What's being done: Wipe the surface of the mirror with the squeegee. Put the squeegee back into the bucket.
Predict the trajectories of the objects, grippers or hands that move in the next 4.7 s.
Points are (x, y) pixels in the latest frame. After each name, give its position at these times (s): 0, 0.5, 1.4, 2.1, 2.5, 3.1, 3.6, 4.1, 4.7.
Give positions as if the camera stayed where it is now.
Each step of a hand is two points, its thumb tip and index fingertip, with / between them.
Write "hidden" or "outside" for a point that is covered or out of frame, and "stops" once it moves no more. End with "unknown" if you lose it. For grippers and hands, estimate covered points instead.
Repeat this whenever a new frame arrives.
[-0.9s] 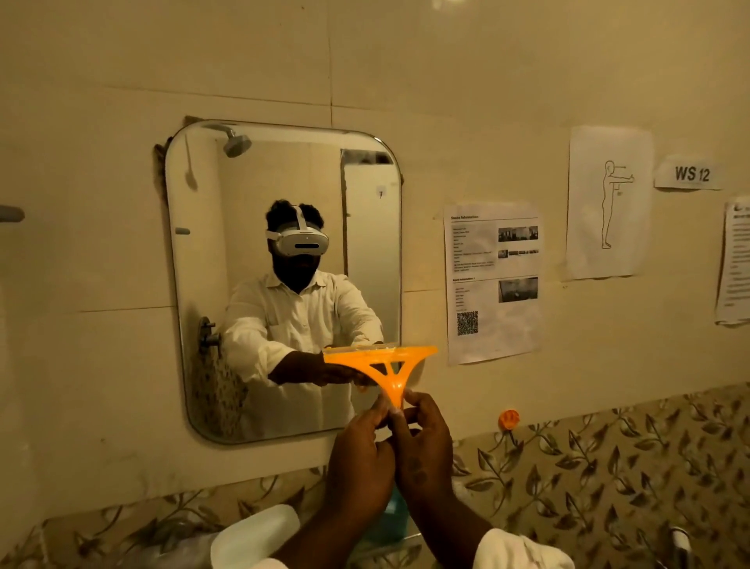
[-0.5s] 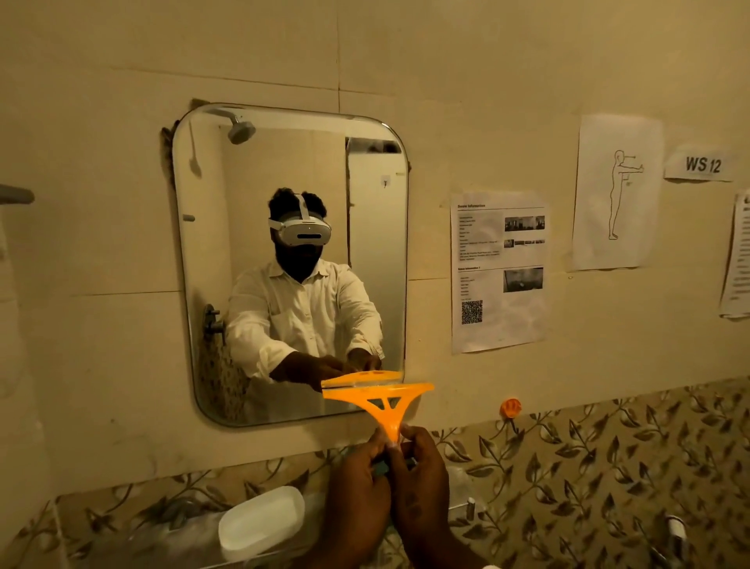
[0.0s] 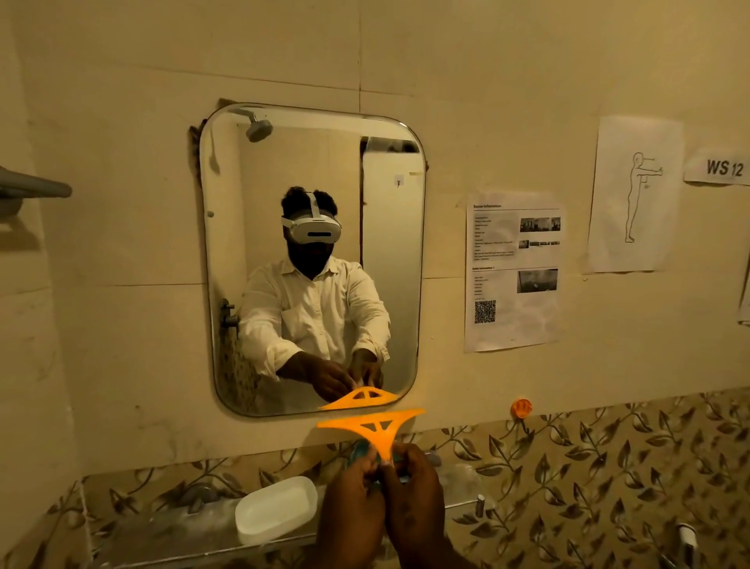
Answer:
orange squeegee: (376, 429) (353, 406) (294, 371) (428, 406) (539, 456) outside outside outside outside
left hand: (385, 472)/(379, 438) (353, 471)/(347, 425) (307, 454)/(296, 399) (438, 489)/(433, 431) (553, 548)/(567, 491) outside outside outside outside
right hand: (384, 459)/(385, 446) (360, 438)/(361, 427) (309, 409)/(311, 387) (443, 447)/(443, 427) (555, 507)/(559, 491) outside outside outside outside

